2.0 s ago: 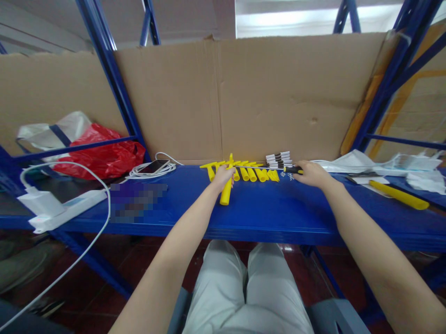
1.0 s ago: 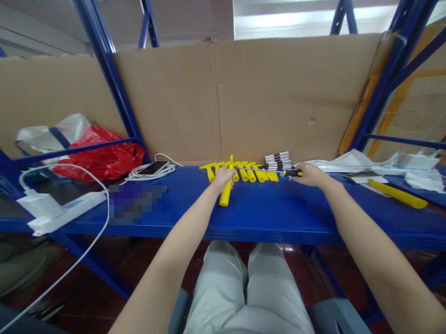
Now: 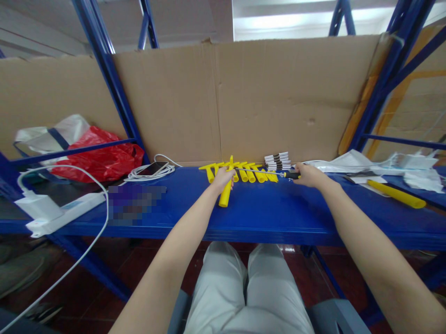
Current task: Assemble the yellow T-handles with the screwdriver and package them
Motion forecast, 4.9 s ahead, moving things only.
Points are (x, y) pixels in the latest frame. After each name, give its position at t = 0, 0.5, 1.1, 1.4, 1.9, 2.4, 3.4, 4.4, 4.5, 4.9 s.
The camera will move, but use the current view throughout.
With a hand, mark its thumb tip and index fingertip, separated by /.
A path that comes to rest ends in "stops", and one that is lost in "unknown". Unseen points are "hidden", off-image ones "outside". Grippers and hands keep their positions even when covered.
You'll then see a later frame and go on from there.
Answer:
yellow plastic T-handle: (228, 186) (228, 185) (228, 185) (228, 185) (228, 185) (228, 184) (228, 184) (240, 188) (243, 189) (246, 191)
screwdriver with black and yellow handle: (277, 173) (277, 173) (277, 173) (277, 173) (277, 172) (277, 173) (278, 173) (276, 188) stops
left hand: (234, 174)/(235, 171) (234, 174)/(235, 170) (234, 174)/(235, 170) (234, 174)/(235, 170) (233, 174)/(235, 169) (234, 173)/(235, 170) (234, 173)/(235, 170) (248, 180)/(248, 177) (252, 181)/(251, 179) (256, 183)/(255, 182)
right hand: (295, 179)/(294, 173) (293, 178)/(294, 176) (294, 179)/(293, 177) (294, 179)/(294, 176) (293, 178)/(291, 173) (294, 179)/(292, 172) (293, 177)/(293, 176) (271, 187)/(270, 184) (266, 181)/(266, 179) (260, 179)/(261, 180)

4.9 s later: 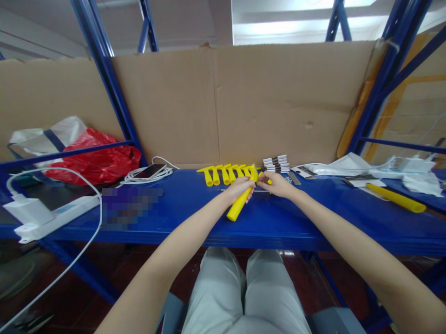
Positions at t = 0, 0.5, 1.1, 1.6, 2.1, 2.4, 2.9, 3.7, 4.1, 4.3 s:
yellow plastic T-handle: (244, 194) (244, 194) (244, 195) (242, 194) (264, 184) (276, 182) (269, 182) (230, 188) stops
screwdriver with black and yellow handle: (272, 193) (272, 193) (272, 193) (272, 193) (272, 193) (272, 193) (272, 193) (271, 192) (269, 185) (277, 176)
left hand: (254, 187)/(253, 185) (255, 187)/(254, 185) (256, 187)/(255, 186) (253, 183)/(251, 182) (273, 176)/(274, 175) (285, 176)/(286, 175) (276, 175)/(277, 172) (236, 178)/(235, 168) stops
right hand: (258, 182)/(260, 183) (261, 180)/(261, 182) (261, 180)/(262, 182) (287, 175)/(288, 179) (291, 180)/(291, 182) (292, 180)/(291, 183) (289, 180)/(288, 183) (279, 196)/(279, 194) (285, 186)/(283, 182) (295, 177)/(291, 173)

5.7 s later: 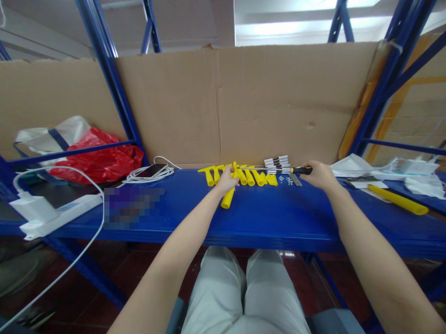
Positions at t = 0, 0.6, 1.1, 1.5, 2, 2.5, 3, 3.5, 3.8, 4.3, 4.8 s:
right hand: (300, 173)/(298, 169) (298, 173)/(296, 169) (299, 173)/(301, 169) (295, 176)/(297, 171) (299, 172)/(299, 170) (297, 173)/(299, 171) (294, 175)/(297, 173) (297, 176)/(295, 171) (296, 178)/(296, 174) (295, 180)/(295, 179) (296, 179)/(298, 175)

